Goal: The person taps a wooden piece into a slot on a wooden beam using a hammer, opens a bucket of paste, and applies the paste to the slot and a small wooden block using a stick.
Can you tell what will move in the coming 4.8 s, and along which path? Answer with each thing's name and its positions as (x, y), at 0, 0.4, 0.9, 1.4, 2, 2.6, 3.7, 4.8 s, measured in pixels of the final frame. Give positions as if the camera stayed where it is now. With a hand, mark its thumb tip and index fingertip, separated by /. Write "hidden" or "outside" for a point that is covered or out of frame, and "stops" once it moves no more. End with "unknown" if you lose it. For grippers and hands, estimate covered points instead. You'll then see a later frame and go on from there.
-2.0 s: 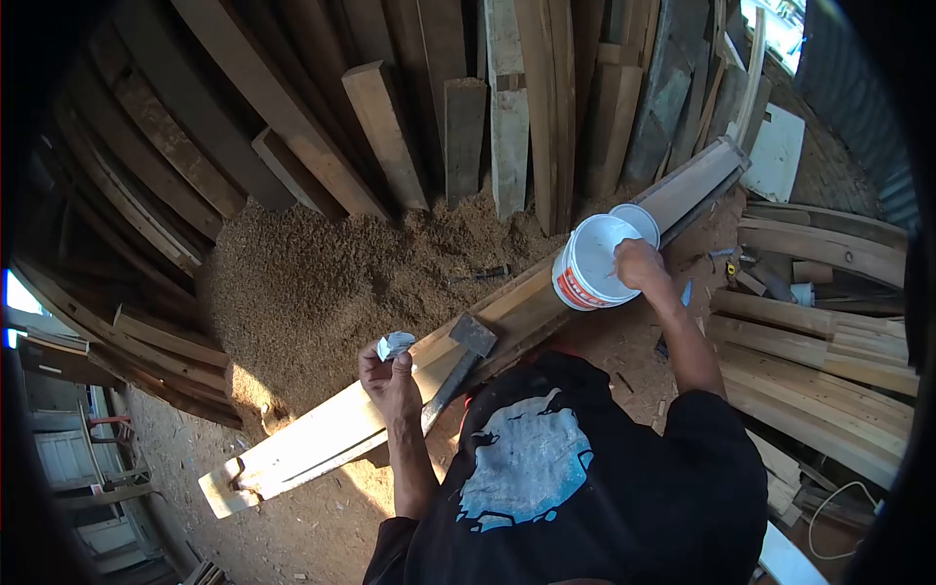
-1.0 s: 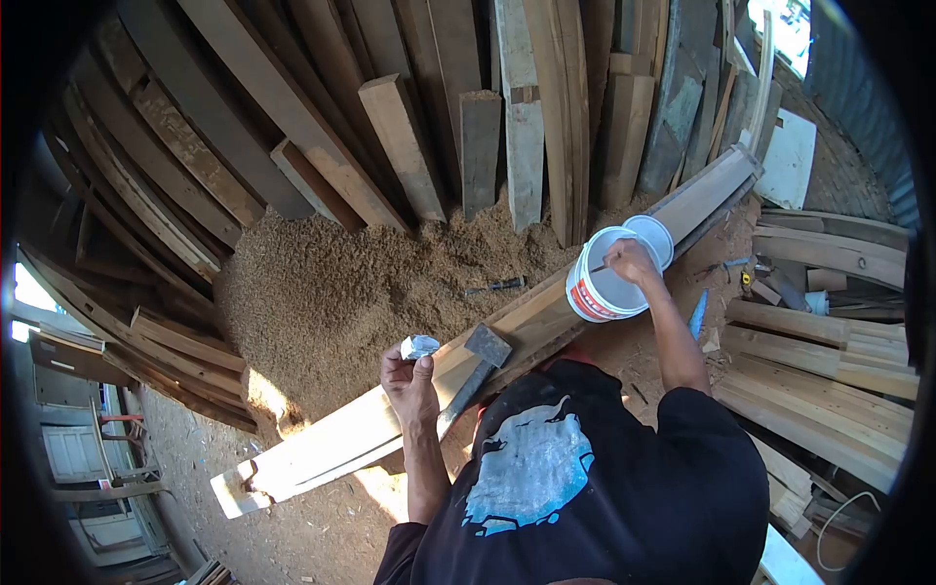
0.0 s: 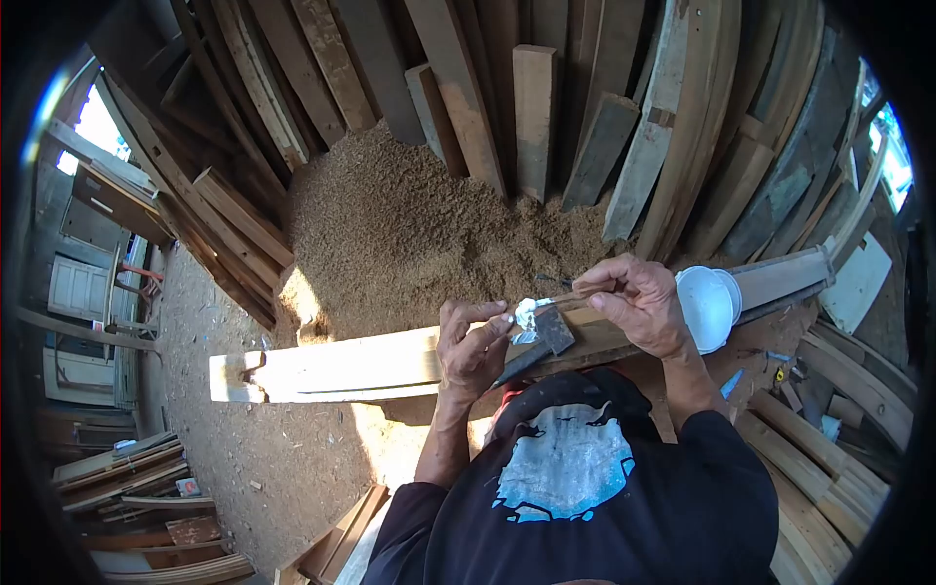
small paste-covered wooden block: (521, 320) (507, 334) (492, 347) (480, 328) (495, 325) (497, 329) (513, 329) (477, 331)
thin wooden applicator stick: (567, 298) (542, 338) (545, 318) (532, 313) (541, 311) (541, 327) (541, 308) (533, 318)
left hand: (508, 325)/(511, 319) (493, 333)/(490, 326) (500, 349)/(479, 336) (472, 344)/(494, 332) (484, 341)/(505, 359) (498, 347)/(498, 327) (497, 341)/(500, 331) (477, 355)/(482, 331)
right hand: (594, 300)/(588, 281) (573, 336)/(565, 325) (580, 319)/(574, 299) (557, 323)/(558, 310) (560, 306)/(566, 304) (561, 327)/(555, 302) (567, 299)/(562, 290) (565, 303)/(551, 286)

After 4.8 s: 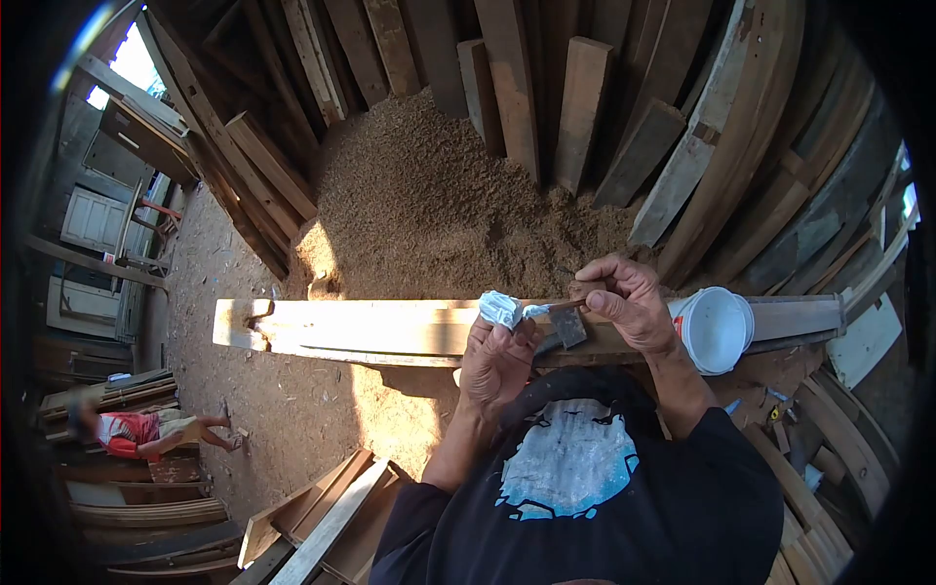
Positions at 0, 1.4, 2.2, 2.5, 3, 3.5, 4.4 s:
small paste-covered wooden block: (500, 310) (512, 305) (529, 314) (534, 310) (496, 300) (509, 286) (522, 287)
thin wooden applicator stick: (559, 306) (563, 278) (564, 294) (566, 291) (579, 257) (561, 269) (630, 250)
left hand: (496, 334)/(504, 311) (511, 324)/(510, 307) (507, 323)/(517, 312) (513, 326)/(526, 311) (505, 317)/(484, 296) (497, 298)/(512, 291) (517, 301)/(510, 286)
right hand: (594, 297)/(582, 277) (595, 278)/(596, 259) (591, 282)/(588, 273) (587, 278)/(585, 274) (612, 253)/(607, 238) (585, 269)/(582, 252) (660, 254)/(662, 246)

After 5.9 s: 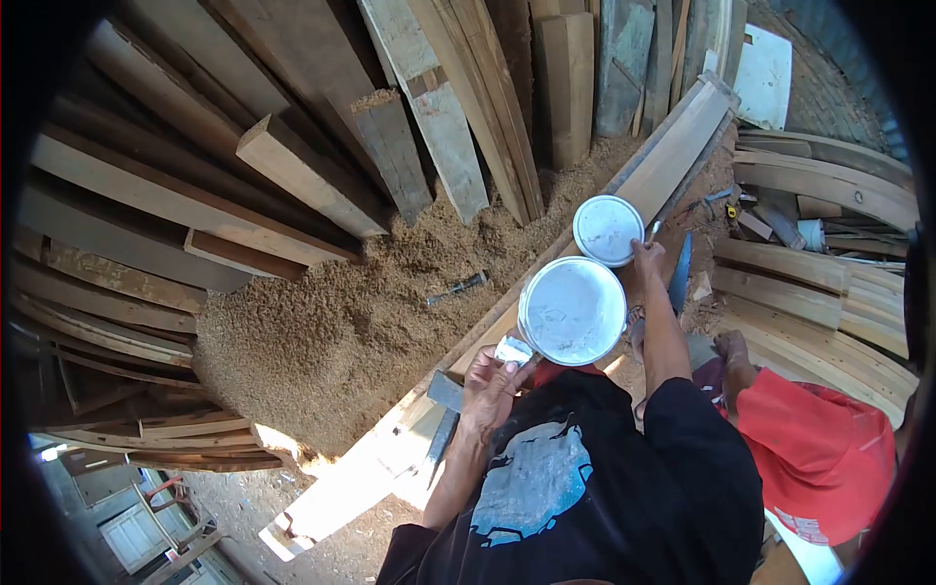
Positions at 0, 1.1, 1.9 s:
small paste-covered wooden block: (513, 352) (523, 329) (519, 334)
thin wooden applicator stick: (652, 234) (599, 280) hidden
round white bucket lid: (607, 230) (565, 302) (567, 305)
left hand: (511, 365)/(507, 353) (522, 343)/(514, 330) (517, 346)/(509, 338)
right hand: (633, 240)/(640, 247) (605, 281)/(609, 260) (578, 278)/(574, 247)

